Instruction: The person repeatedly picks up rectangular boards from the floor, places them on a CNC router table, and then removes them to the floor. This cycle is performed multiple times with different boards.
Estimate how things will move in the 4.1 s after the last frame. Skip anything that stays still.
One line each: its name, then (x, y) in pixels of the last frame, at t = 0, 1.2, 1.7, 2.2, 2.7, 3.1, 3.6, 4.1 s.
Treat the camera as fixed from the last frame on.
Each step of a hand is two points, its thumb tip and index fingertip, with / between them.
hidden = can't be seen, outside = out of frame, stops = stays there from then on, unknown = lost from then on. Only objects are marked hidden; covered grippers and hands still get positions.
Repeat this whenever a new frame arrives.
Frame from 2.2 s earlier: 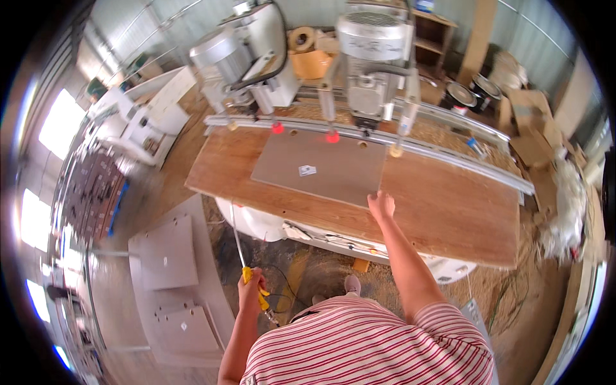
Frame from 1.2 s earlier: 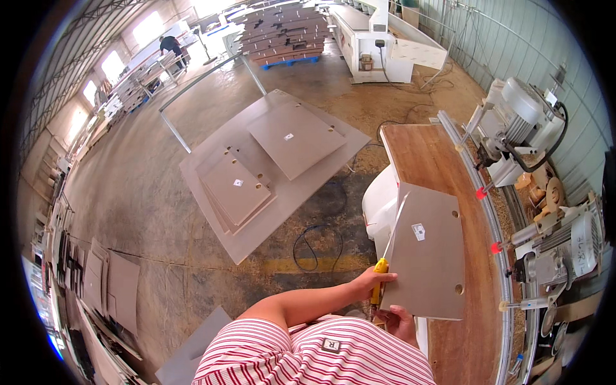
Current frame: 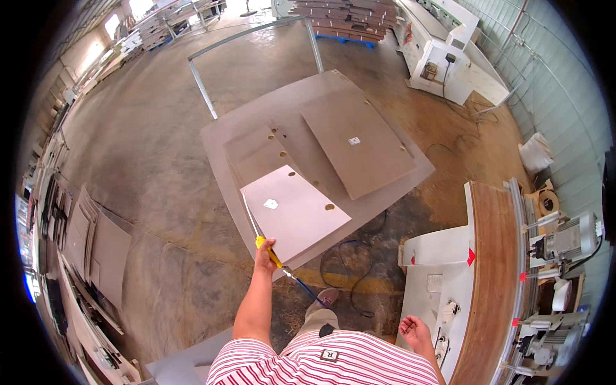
brown board with white label and two drilled holes: (291, 212) (300, 202) stops
yellow air blow gun with long nozzle: (262, 243) (291, 280) (302, 245) (333, 241) (350, 375) outside outside outside
brown rectangular board with white label: hidden hidden hidden hidden (231, 379) (231, 379) (231, 379) (254, 369)
left hand: (273, 238)/(274, 236) (296, 283)/(288, 277) (308, 246)/(304, 244) (338, 246)/(336, 247) (344, 379)/(350, 375) outside outside outside
right hand: (413, 317)/(409, 318) outside outside (354, 374)/(348, 373) (305, 381)/(302, 378) (282, 384)/(277, 382) (278, 366)/(260, 366) (277, 356)/(275, 344)

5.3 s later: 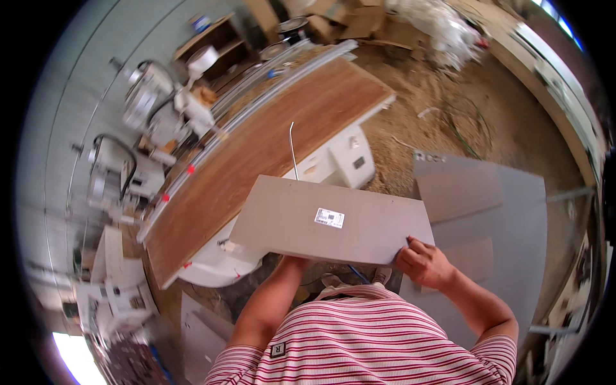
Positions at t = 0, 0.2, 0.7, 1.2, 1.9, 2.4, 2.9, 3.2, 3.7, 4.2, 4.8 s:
yellow air blow gun with long nozzle: (294, 159) (268, 243) (227, 302) (249, 297) (257, 294) (237, 301) (221, 291) (223, 286) (213, 287) (224, 272) (235, 285)
brown rectangular board with white label: (332, 220) (285, 208) (250, 169) (248, 156) (238, 145) (238, 146) (240, 146) (241, 146) (243, 146) (243, 146) (218, 167)
left hand: (293, 209)/(310, 203) (239, 220)/(255, 212) (229, 294)/(231, 293) (250, 288)/(252, 288) (257, 284)/(261, 286) (237, 293)/(244, 293) (224, 282)/(231, 284) (226, 278)/(232, 281) (220, 278)/(226, 282) (226, 262)/(232, 266) (237, 277)/(243, 280)
right hand: (405, 264)/(401, 261) (367, 232)/(363, 229) (298, 170)/(289, 162) (267, 175)/(259, 161) (254, 166)/(249, 151) (254, 180)/(253, 155) unknown

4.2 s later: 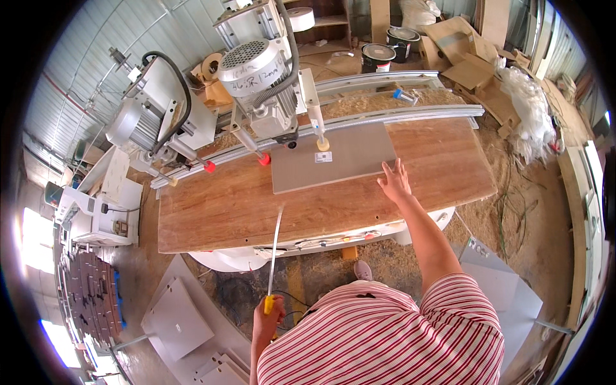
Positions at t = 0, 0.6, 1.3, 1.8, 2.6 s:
yellow air blow gun with long nozzle: (269, 304) (270, 315) (257, 325) (255, 332) (247, 328)
brown rectangular board with white label: (333, 157) (293, 165) (264, 174) stops
left hand: (277, 297)/(279, 299) (278, 309)/(280, 311) (264, 319)/(267, 321) (256, 327)/(262, 328) (255, 324)/(255, 324)
right hand: (380, 180)/(384, 162) (336, 192)/(332, 174) (295, 198)/(302, 175) (273, 215)/(281, 188) (272, 220)/(276, 193)

